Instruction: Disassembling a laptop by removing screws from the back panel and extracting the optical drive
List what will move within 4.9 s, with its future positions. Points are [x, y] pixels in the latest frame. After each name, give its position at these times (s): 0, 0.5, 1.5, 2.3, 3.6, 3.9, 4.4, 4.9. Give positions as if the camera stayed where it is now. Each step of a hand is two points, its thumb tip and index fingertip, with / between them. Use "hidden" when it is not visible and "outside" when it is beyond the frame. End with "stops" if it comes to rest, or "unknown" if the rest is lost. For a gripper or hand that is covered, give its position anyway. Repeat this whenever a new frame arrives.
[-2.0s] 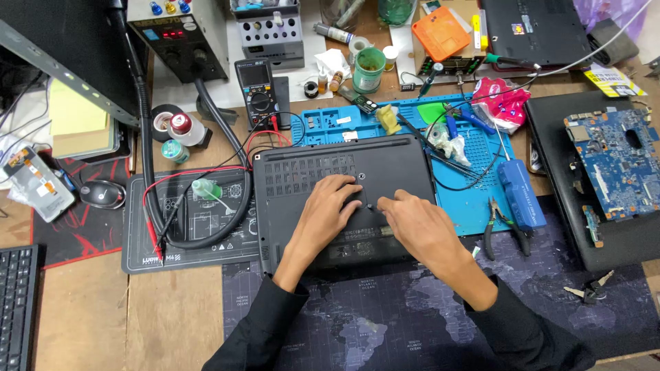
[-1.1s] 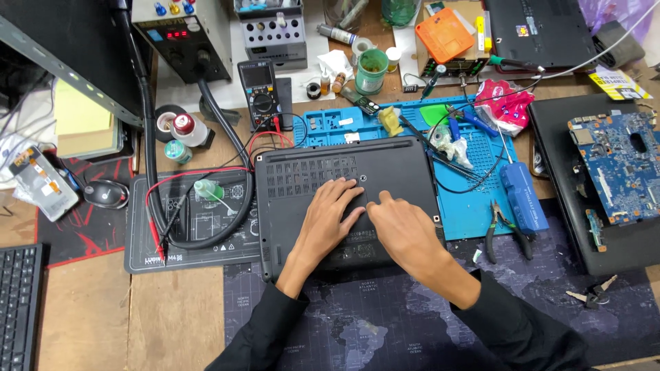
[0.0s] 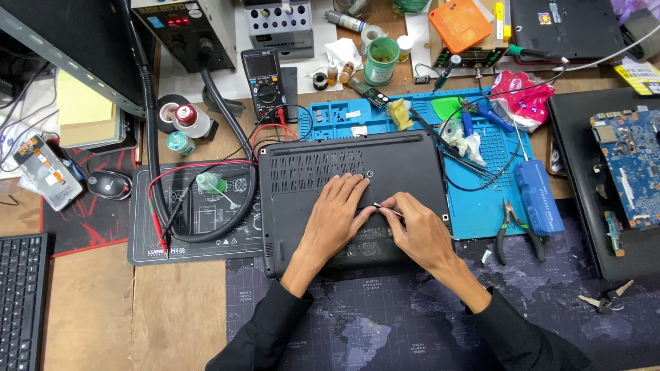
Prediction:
black L-shaped access cover: [303, 225] [306, 222] [308, 220] [324, 203] [326, 203] [324, 202] [325, 208] [302, 200]
silver metal pry tool: [396, 213] [396, 213] [400, 189] stops
left hand: [374, 207]/[367, 181] [374, 206]/[365, 180] [353, 214]/[364, 188] [319, 205]/[315, 189] [322, 204]/[313, 190] [336, 219]/[317, 188] [328, 217]/[323, 190] [299, 213]/[295, 187]
right hand: [385, 211]/[386, 209] [384, 210]/[384, 208] [367, 195]/[360, 178] [345, 210]/[347, 186] [348, 210]/[349, 185] [345, 212]/[346, 183] [348, 213]/[349, 185] [330, 204]/[323, 179]

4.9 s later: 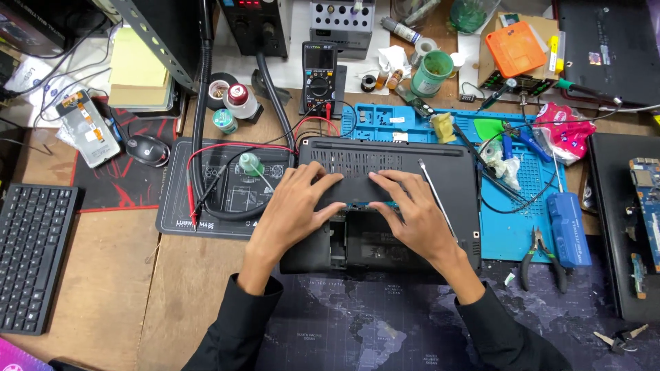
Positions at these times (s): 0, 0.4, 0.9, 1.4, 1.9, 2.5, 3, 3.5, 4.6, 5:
black L-shaped access cover: [342, 194] [294, 208] [196, 236] [145, 230] [143, 215] [123, 213] stops
silver metal pry tool: [438, 201] [438, 201] [438, 201] [438, 201] [438, 201] [438, 201] [438, 201] [429, 177] [506, 190] hidden
left hand: [338, 206]/[339, 180] [289, 220]/[290, 194] [201, 251]/[203, 226] [153, 243]/[154, 217] [144, 224]/[142, 196] [141, 216]/[147, 192] [272, 203]/[279, 191] [344, 206]/[344, 197] [435, 200]/[432, 192] [403, 183]/[404, 177]
right hand: [372, 202]/[370, 176] [317, 223]/[317, 196] [235, 260]/[225, 233] [188, 252]/[181, 238] [204, 251]/[171, 228] [196, 254]/[173, 231] [297, 225]/[284, 207] [405, 190]/[408, 169] [507, 198]/[513, 191] [489, 186]/[496, 182]

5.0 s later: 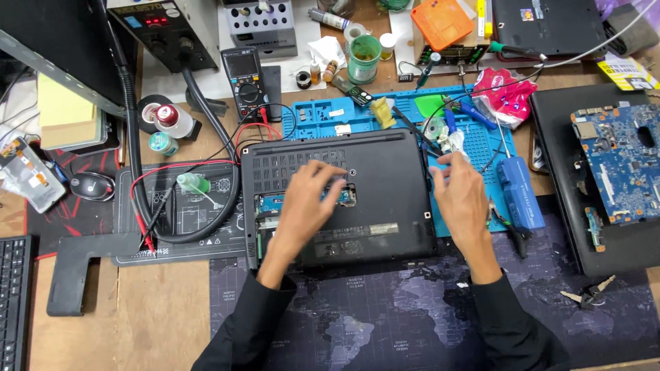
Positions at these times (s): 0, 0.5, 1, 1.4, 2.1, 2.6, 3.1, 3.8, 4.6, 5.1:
black laptop: [338, 202] [338, 202] [335, 205] [336, 206] [361, 228] [379, 236] [367, 237] stops
black precision screwdriver with blue cap: hidden [429, 148] [432, 154] [425, 161] [455, 170] [462, 175] [360, 119] [279, 164] [254, 172] [256, 167]
left hand: [342, 183]/[345, 176] [255, 171]/[259, 167] [244, 178]/[235, 166] [252, 180]/[242, 160] [270, 193]/[259, 175] [285, 200]/[276, 194] [271, 187]/[284, 178] [245, 183]/[263, 171] [270, 184]/[273, 172] [270, 181]/[277, 167]
right hand: [435, 169]/[442, 163] [430, 172]/[433, 157] [421, 163]/[423, 160] [415, 166]/[424, 173] [444, 178]/[456, 186] [451, 179]/[461, 186] [369, 126]/[361, 111] [280, 173]/[291, 147] [251, 178]/[248, 169] [253, 169]/[249, 159]

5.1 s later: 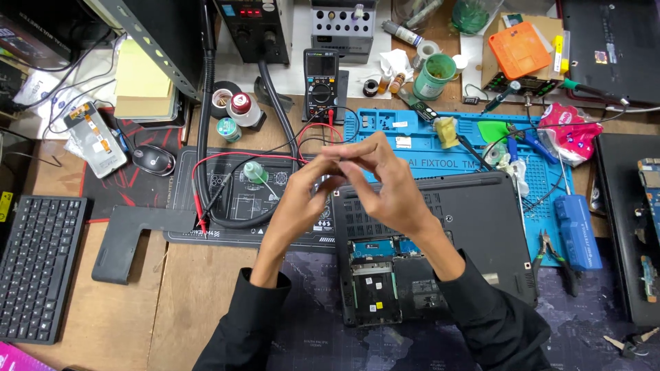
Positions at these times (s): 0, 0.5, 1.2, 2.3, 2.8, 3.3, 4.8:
black precision screwdriver with blue cap: [340, 165] [336, 170] [343, 169] [346, 171] [344, 173] [408, 168] [460, 176]
left hand: [344, 180]/[355, 168] [350, 177]/[342, 181] [346, 179]/[340, 180] [349, 180]/[348, 178] [355, 183]/[338, 183] [327, 193]/[333, 184] [361, 139]/[372, 138]
right hand: [343, 167]/[345, 157] [328, 185]/[342, 163] [333, 182]/[342, 166] [346, 176]/[346, 162] [339, 187]/[353, 170] [401, 174]/[435, 156] [472, 176]/[486, 165]

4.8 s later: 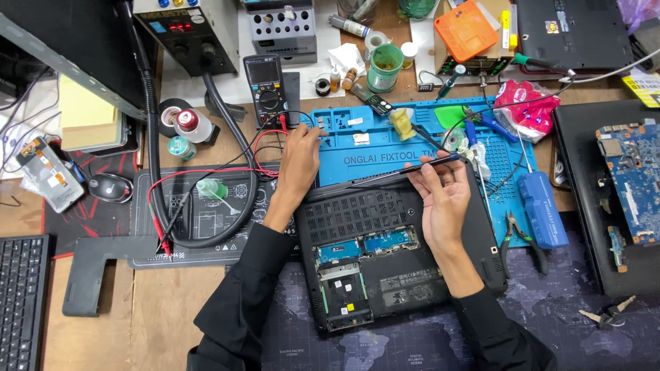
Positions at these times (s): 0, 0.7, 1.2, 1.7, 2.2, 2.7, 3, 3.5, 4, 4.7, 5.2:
black precision screwdriver with blue cap: [415, 168] [414, 169] [414, 169] [415, 170] [415, 169] [413, 170] [413, 170] [414, 170] [416, 169] [388, 183] [366, 182]
left hand: [315, 141]/[326, 138] [310, 150]/[323, 148] [312, 150]/[322, 147] [320, 152]/[332, 152] [307, 153]/[319, 148] [305, 155]/[318, 142] [311, 154]/[329, 147] [313, 154]/[327, 148] [310, 154]/[323, 148] [310, 225]/[295, 236] [321, 261]/[301, 260]
right hand: [426, 166]/[439, 154] [426, 168]/[439, 156] [425, 168]/[439, 155] [424, 168]/[439, 155] [425, 168]/[439, 155] [425, 169]/[438, 156] [424, 168]/[439, 156] [425, 169]/[439, 156] [426, 168]/[440, 156] [380, 194]/[382, 180] [356, 207]/[365, 180]

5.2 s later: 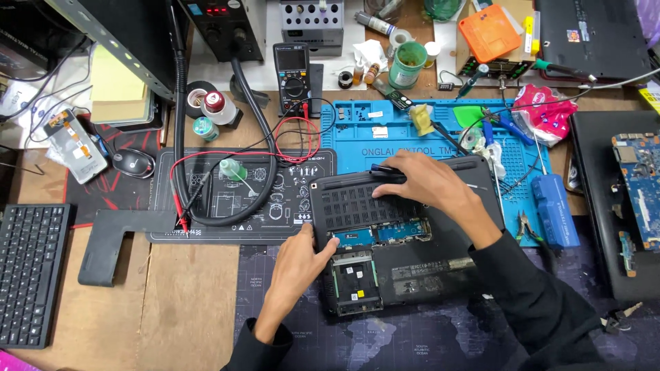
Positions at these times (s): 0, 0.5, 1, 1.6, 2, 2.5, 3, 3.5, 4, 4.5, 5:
black laptop: [410, 235] [406, 217] [387, 203] [351, 242] [342, 245] [303, 260] [304, 259] [309, 261] stops
black precision screwdriver with blue cap: [386, 170] [384, 144] [399, 113] [428, 196] [422, 226] [425, 245] [415, 249] [444, 164] [414, 161] [390, 144] [391, 165]
left hand: [338, 243]/[316, 242] [327, 210]/[315, 218] [251, 197]/[286, 190] [288, 160]/[292, 153] [304, 151]/[309, 144] [326, 160]/[338, 152] [351, 179]/[344, 184] [353, 188]/[353, 172] [363, 176]/[373, 165] [353, 184]/[357, 172] [348, 183]/[342, 187]
right hand: [375, 192]/[384, 168] [369, 161]/[398, 158] [381, 121]/[411, 140] [412, 190]/[417, 214] [407, 227]/[411, 243] [408, 254]/[414, 254] [405, 259]/[420, 262] [438, 165]/[459, 147] [413, 161]/[442, 148] [385, 146]/[403, 121] [396, 178]/[386, 148]

